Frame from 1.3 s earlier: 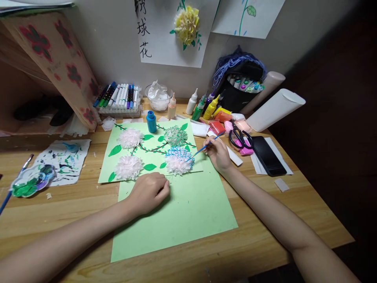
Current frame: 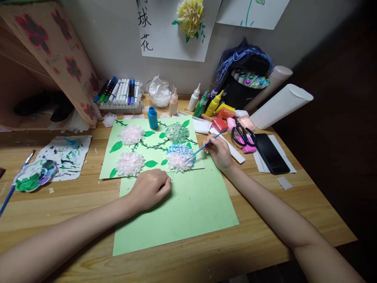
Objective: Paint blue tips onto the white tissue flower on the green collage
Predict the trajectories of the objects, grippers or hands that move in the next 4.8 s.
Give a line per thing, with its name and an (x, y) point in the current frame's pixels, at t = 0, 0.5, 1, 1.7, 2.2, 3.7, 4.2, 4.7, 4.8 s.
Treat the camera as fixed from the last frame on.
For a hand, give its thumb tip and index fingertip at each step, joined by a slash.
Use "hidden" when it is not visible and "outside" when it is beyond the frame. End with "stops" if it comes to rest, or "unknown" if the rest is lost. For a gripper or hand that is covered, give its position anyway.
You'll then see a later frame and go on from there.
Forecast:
thin blue paintbrush: (205, 146) (203, 148) (204, 149) (204, 148) (208, 146) (168, 100) stops
right hand: (209, 138)/(207, 144) (209, 140)/(206, 145) (209, 140)/(207, 146) (210, 139)/(209, 145) (212, 139)/(211, 145) (165, 99)/(157, 105) (169, 95)/(162, 101) (171, 93)/(164, 100) (172, 92)/(164, 101)

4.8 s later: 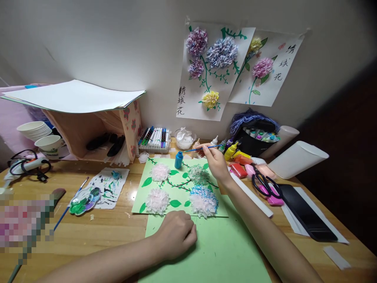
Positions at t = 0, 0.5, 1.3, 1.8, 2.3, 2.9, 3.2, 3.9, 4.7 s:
thin blue paintbrush: (200, 149) (220, 158) (262, 222) (257, 224) (257, 225) (261, 226) (259, 223) (255, 221) (255, 218)
right hand: (202, 146)/(195, 149) (225, 156)/(219, 158) (251, 220)/(247, 218) (246, 222)/(242, 220) (246, 224)/(242, 222) (250, 223)/(246, 222) (248, 220)/(244, 218) (249, 219)/(245, 220) (250, 216)/(247, 219)

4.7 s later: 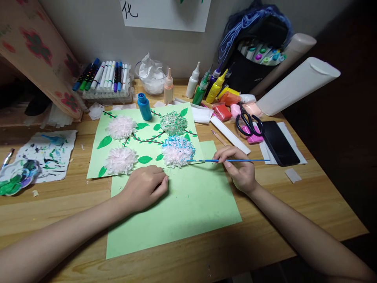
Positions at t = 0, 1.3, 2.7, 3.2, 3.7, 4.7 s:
thin blue paintbrush: (229, 161) (233, 169) (232, 155) (227, 154) (224, 154) (224, 145)
left hand: (166, 176)/(159, 189) (166, 177)/(158, 188) (166, 177)/(158, 188) (166, 176)/(159, 188) (164, 176)/(158, 189) (161, 169)/(159, 176)
right hand: (224, 160)/(220, 164) (224, 170)/(221, 171) (230, 155)/(227, 156) (223, 153)/(222, 155) (225, 151)/(223, 154) (229, 144)/(227, 145)

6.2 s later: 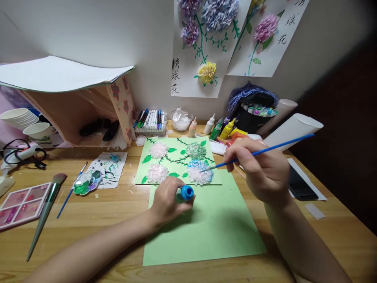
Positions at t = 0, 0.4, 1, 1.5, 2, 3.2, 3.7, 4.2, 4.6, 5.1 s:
thin blue paintbrush: (254, 153) (254, 157) (253, 163) (264, 163) hidden (231, 167) (224, 165) (223, 164) (227, 163) (228, 164)
small blue paint bottle: (186, 193) (190, 194) (188, 192) (183, 182) (183, 181) (187, 185) stops
left hand: (191, 192)/(187, 187) (194, 198)/(191, 190) (192, 196)/(189, 187) (187, 185)/(185, 178) (186, 184)/(185, 175) (191, 186)/(187, 178) (192, 186)/(187, 179) (193, 186)/(190, 178) (193, 188)/(191, 179) (195, 189)/(192, 180)

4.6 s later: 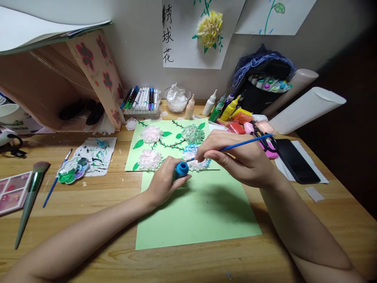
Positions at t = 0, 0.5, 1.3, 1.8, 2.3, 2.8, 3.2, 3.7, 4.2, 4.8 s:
thin blue paintbrush: (229, 148) (229, 149) (234, 144) (249, 146) (239, 150) (240, 148) (242, 147) (243, 144) (247, 140) (237, 153)
right hand: (204, 157)/(198, 162) (210, 157)/(203, 166) (216, 149)/(211, 161) (225, 151)/(212, 160) (218, 154)/(204, 162) (220, 154)/(206, 161) (222, 153)/(209, 161) (224, 150)/(213, 164) (229, 144)/(214, 157) (241, 152)/(234, 153)

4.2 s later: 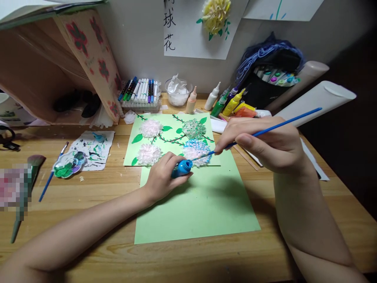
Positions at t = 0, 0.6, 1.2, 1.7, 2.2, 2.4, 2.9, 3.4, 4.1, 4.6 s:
thin blue paintbrush: (256, 134) (239, 149) (238, 153) (240, 156) (243, 154) (241, 155) (245, 153) (297, 140) (264, 168) (245, 152)
small blue paint bottle: (183, 168) (179, 161) (178, 161) (179, 161) (179, 161) (179, 162) (179, 162) (182, 167) (187, 171) (184, 171)
left hand: (189, 172)/(186, 162) (183, 165)/(185, 155) (183, 164)/(184, 155) (183, 165)/(183, 155) (184, 165)/(184, 155) (184, 165)/(184, 155) (184, 166)/(184, 156) (187, 170)/(189, 159) (190, 175)/(191, 162) (191, 175)/(188, 163)
right hand: (236, 138)/(218, 153) (243, 148)/(235, 149) (237, 152)/(230, 153) (236, 154)/(229, 155) (239, 153)/(232, 153) (238, 153)/(231, 153) (242, 151)/(235, 152) (276, 140)/(255, 154) (221, 166)/(211, 178) unknown

